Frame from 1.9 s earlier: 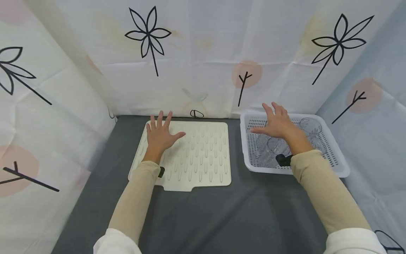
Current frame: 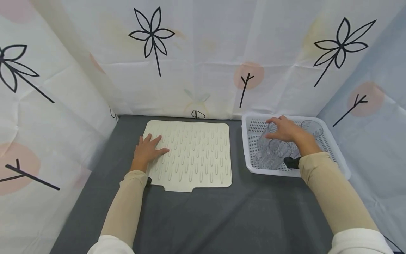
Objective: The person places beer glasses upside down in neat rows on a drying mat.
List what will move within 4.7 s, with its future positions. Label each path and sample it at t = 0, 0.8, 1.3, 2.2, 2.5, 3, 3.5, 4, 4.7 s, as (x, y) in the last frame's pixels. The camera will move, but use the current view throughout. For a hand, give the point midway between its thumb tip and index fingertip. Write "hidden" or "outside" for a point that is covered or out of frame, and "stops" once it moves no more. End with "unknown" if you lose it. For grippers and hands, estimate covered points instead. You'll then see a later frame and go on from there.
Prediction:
clear glass beer mug: (268, 135) (268, 119) (258, 113) (232, 111) (222, 113) (206, 117) (199, 121) (190, 126) (185, 127)
right hand: (266, 130) (268, 112) (263, 104) (246, 103) (237, 107) (222, 112) (213, 115) (204, 121) (198, 122)

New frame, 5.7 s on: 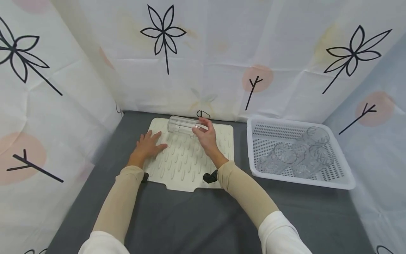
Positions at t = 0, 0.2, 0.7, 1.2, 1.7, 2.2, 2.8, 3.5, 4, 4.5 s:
clear glass beer mug: (185, 126) (185, 127) (180, 128) (178, 126) (176, 126) (174, 126) (174, 128) (174, 124) (174, 123) (171, 123)
left hand: (161, 137) (155, 130) (160, 118) (163, 117) (163, 114) (166, 113) (169, 117) (146, 129) (152, 143) unknown
right hand: (195, 123) (194, 124) (190, 125) (188, 124) (184, 125) (176, 131) (175, 134) (175, 131) (173, 130) (171, 129)

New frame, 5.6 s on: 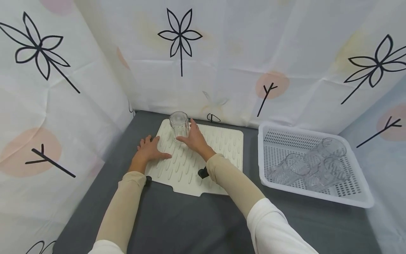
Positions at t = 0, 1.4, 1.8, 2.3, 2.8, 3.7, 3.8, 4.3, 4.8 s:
right hand: (183, 128) (193, 121) unknown

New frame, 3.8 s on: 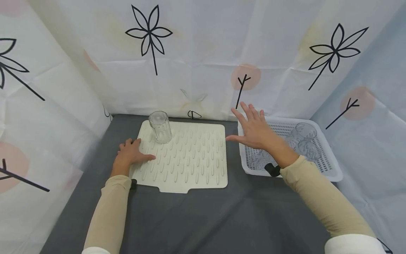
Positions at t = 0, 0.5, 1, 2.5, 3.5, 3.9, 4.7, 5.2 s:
clear glass beer mug: (262, 159) (262, 159) (262, 159) (270, 151) (263, 134) (256, 131) (235, 125) (222, 124)

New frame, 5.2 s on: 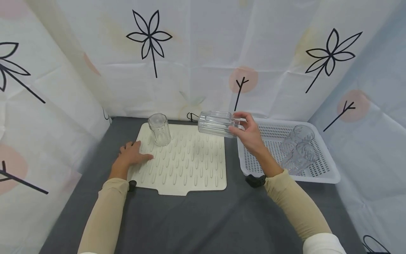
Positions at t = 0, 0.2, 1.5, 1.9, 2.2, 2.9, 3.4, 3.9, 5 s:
clear glass beer mug: (219, 123) (213, 123) (199, 125) (197, 128) (198, 128) (192, 132) (190, 135) (190, 136) (193, 125)
left hand: (143, 148) (140, 144) (179, 119) (186, 124) (187, 125) (187, 126) (190, 129) (192, 132) (156, 120)
right hand: (231, 121) (226, 120) (212, 122) (210, 125) (210, 125) (206, 132) (200, 135) (198, 137) (202, 126)

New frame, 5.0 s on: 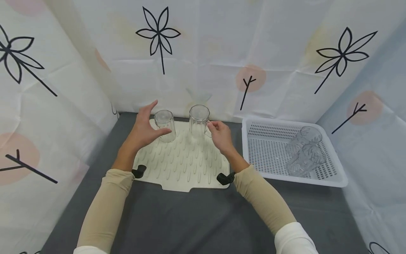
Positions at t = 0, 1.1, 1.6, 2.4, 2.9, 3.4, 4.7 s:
left hand: (162, 116) (148, 142) (149, 143) unknown

